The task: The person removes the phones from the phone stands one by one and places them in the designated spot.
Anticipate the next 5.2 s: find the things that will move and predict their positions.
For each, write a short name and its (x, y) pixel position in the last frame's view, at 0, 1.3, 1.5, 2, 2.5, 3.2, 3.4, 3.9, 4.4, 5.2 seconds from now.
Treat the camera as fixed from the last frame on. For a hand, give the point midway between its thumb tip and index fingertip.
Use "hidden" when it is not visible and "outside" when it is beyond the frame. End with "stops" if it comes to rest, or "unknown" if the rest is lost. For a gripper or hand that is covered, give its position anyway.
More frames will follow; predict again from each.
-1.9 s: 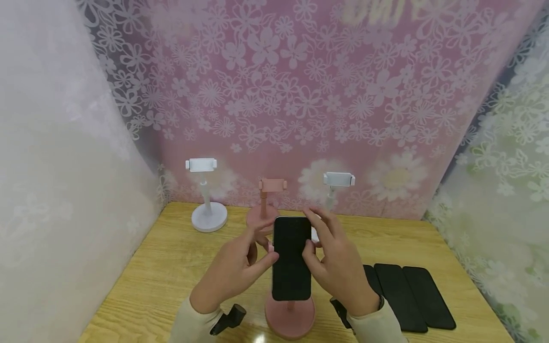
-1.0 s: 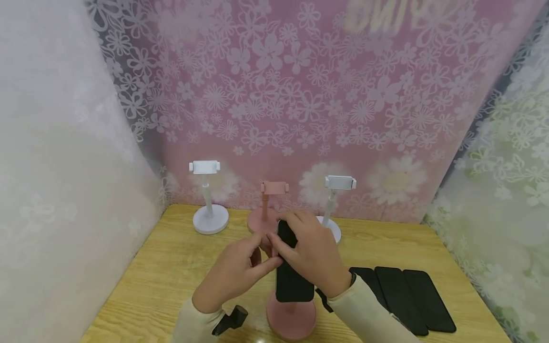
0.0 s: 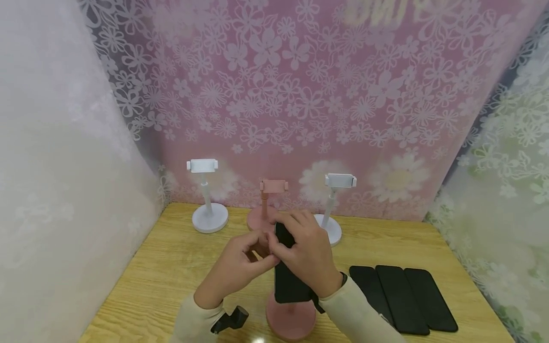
black smartphone: (293, 264) (295, 264) (297, 265) (296, 267) (298, 268) (298, 270) (298, 270) (296, 271) (298, 276) (321, 312)
pink phone stand: (291, 308) (291, 308) (291, 308) (291, 308) (291, 308) (291, 308) (291, 308) (291, 308) (289, 312) (294, 296)
right hand: (276, 225) (278, 226) (279, 227) (280, 228) (281, 229) (283, 231) (284, 231) (283, 232) (286, 237) (328, 278)

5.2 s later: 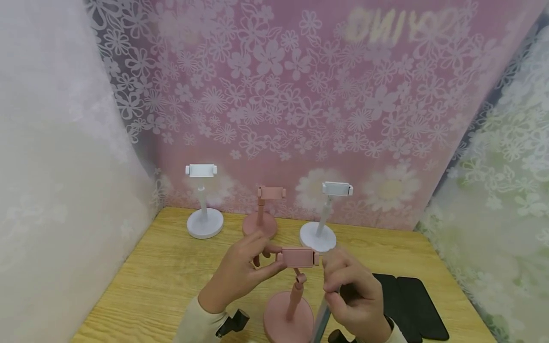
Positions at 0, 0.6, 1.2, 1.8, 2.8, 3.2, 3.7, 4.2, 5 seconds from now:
black smartphone: (324, 316) (351, 325) (335, 312) (334, 305) (342, 304) stops
pink phone stand: (293, 302) (297, 301) (296, 301) (295, 302) (297, 303) (292, 306) (337, 269) (387, 233) (364, 224)
left hand: (291, 259) (290, 259) (291, 258) (291, 258) (289, 259) (283, 260) (262, 245) (257, 256) (265, 258)
right hand: (331, 282) (333, 297) (314, 284) (322, 275) (320, 253) (310, 257) (377, 221) (405, 194) (385, 188)

